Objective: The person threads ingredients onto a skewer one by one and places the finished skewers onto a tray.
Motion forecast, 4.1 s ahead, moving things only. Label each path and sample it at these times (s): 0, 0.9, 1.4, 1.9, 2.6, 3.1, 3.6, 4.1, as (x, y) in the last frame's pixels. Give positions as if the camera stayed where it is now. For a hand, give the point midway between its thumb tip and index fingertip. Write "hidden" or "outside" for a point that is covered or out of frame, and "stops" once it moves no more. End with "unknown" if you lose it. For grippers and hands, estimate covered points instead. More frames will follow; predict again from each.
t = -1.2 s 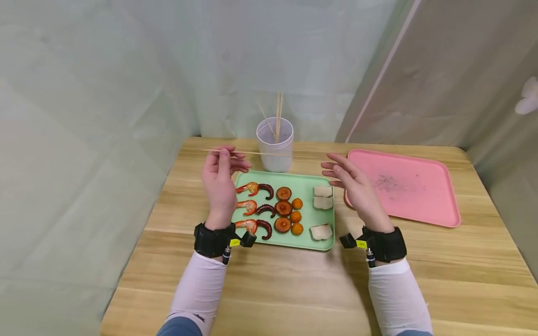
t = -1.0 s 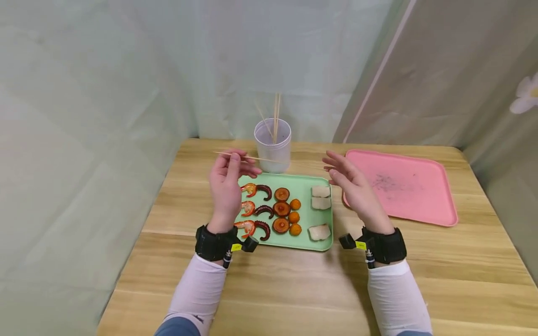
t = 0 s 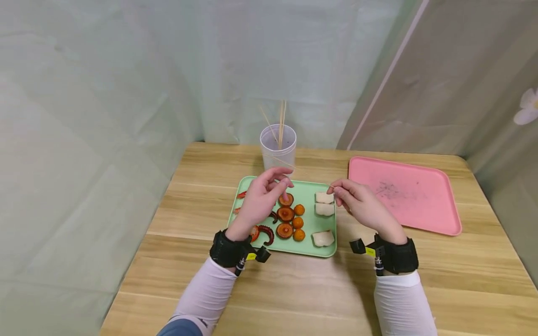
wooden skewer: (301, 180) (320, 171) (324, 172) (321, 170) (321, 168) (321, 167) (321, 166) (316, 170)
white meat slice: (323, 239) (323, 239) (323, 239) (324, 238) (325, 238) (323, 234) (293, 186) (267, 169)
left hand: (281, 177) (316, 226) (318, 236) (317, 240) (319, 241) (317, 239) (293, 183) (259, 166)
right hand: (323, 192) (332, 192) (338, 200) (334, 201) (335, 201) (336, 200) (333, 201) (330, 208)

